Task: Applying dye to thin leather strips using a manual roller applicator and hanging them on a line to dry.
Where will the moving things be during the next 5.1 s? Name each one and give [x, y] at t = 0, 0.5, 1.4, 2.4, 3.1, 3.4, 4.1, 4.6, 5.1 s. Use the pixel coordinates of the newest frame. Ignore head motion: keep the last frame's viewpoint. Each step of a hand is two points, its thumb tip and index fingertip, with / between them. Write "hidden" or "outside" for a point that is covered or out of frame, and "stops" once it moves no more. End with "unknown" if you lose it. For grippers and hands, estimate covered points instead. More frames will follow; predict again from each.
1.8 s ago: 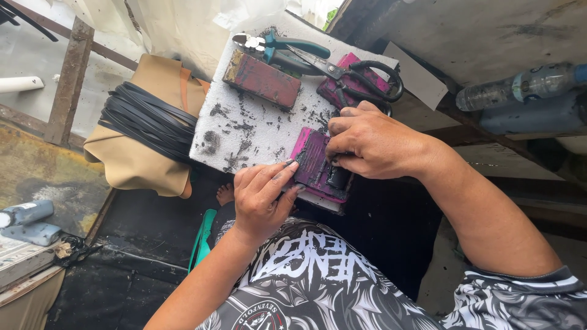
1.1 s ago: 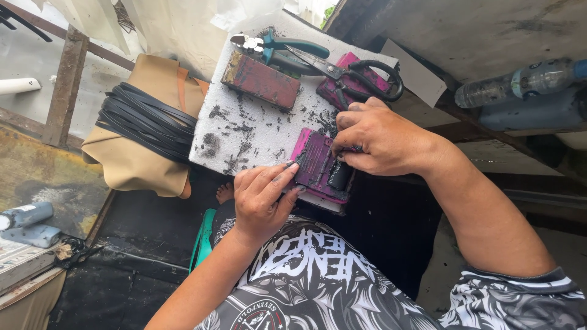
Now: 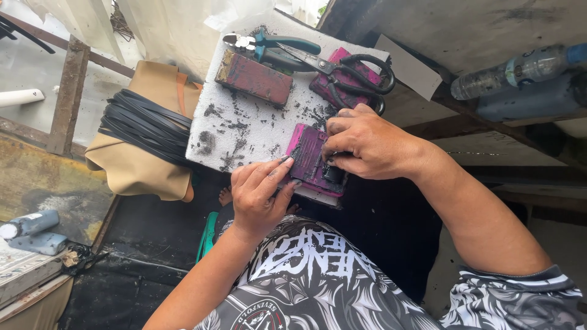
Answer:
thin metal pick: [326, 163] [329, 157] [327, 163] [326, 177] [335, 167] [329, 170] [330, 182] [330, 168] [330, 171]
right hand: [318, 152]/[337, 159] [333, 147]/[347, 153] [325, 151]/[341, 160] [328, 172]/[333, 177] [344, 165]/[345, 165] [338, 165]/[340, 168] [338, 177]/[338, 180] [340, 164]/[341, 167] [336, 167]/[340, 169]

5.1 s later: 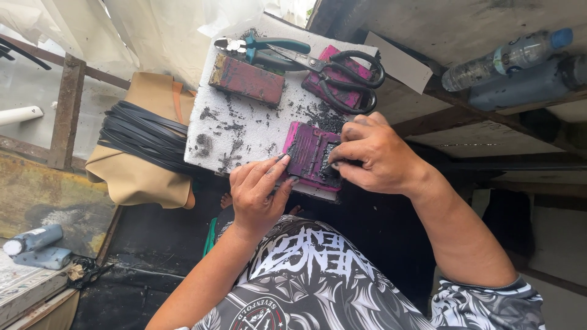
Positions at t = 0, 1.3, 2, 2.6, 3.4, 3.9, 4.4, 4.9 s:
thin metal pick: [327, 166] [327, 172] [329, 175] [370, 165] [353, 159] [366, 136] [363, 139] [361, 140]
right hand: [333, 162]/[337, 164] [336, 166]/[335, 170] [339, 172]/[336, 174] [383, 166]/[380, 161] [352, 169]/[348, 162] [370, 144]/[367, 138] [368, 152]/[366, 143] [369, 158]/[365, 147]

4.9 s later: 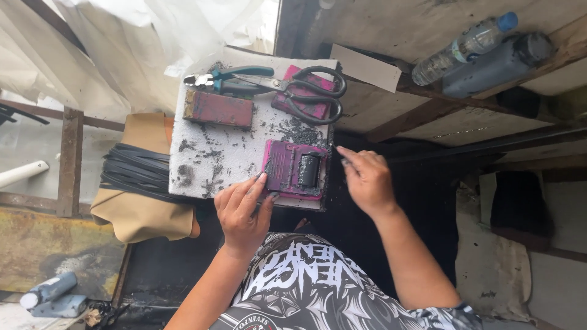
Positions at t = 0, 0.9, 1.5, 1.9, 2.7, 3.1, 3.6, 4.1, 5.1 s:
thin metal pick: [334, 146] [302, 163] [301, 163] [300, 155] [307, 149] [341, 134] [338, 138] hidden hidden
right hand: [345, 161]/[339, 152] [317, 159]/[311, 163] [315, 160]/[309, 164] [315, 156]/[310, 158] [321, 149]/[314, 150] [352, 137]/[349, 136] [342, 143]/[341, 138] [338, 154]/[337, 134] [357, 179]/[341, 158]

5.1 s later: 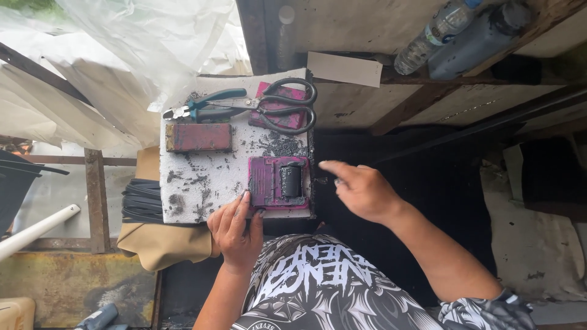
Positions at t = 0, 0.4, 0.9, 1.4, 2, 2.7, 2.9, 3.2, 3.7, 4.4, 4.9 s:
thin metal pick: hidden [329, 162] [297, 139] [302, 140] [292, 178] [292, 187] [292, 188] [296, 188] [297, 188] [280, 191] [276, 198]
right hand: [342, 181]/[322, 163] [336, 177]/[334, 160] [315, 147]/[303, 142] [319, 148]/[309, 145] [308, 178]/[300, 177] [307, 183]/[306, 189] [307, 185]/[303, 189] [307, 186]/[309, 191] [308, 186]/[309, 190] [287, 188]/[290, 191] [284, 194]/[285, 199]

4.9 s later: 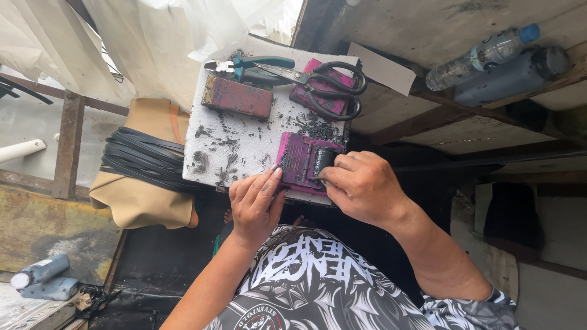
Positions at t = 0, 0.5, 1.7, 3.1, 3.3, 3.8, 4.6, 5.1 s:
thin metal pick: [316, 178] [321, 173] [321, 171] [326, 167] [322, 170] [321, 184] stops
right hand: [326, 176]/[326, 181] [333, 172]/[331, 174] [331, 170]/[334, 175] [334, 167]/[338, 168] [329, 169]/[334, 173] [330, 181]/[332, 186] [328, 184]/[326, 185] [330, 189]/[329, 190]

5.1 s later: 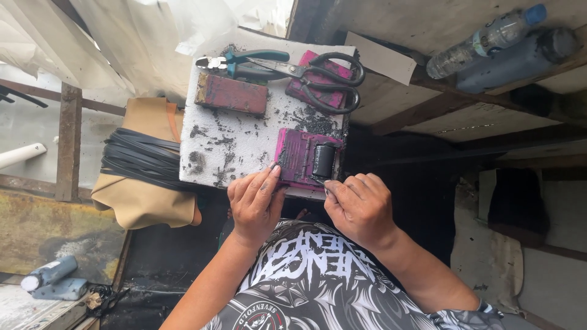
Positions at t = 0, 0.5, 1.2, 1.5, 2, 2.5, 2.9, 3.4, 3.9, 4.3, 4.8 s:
thin metal pick: [319, 182] [319, 181] [314, 184] [353, 169] [355, 130] [349, 154] [349, 147] [352, 148] [333, 163] [331, 167] [335, 172]
right hand: [330, 187]/[328, 188] [331, 189]/[328, 186] [328, 188]/[320, 187] [362, 174]/[357, 168] [364, 138]/[359, 137] [352, 159]/[351, 153] [353, 153]/[349, 148] [362, 156]/[359, 153] [347, 167]/[343, 168] [347, 169]/[343, 174] [345, 173]/[348, 181]

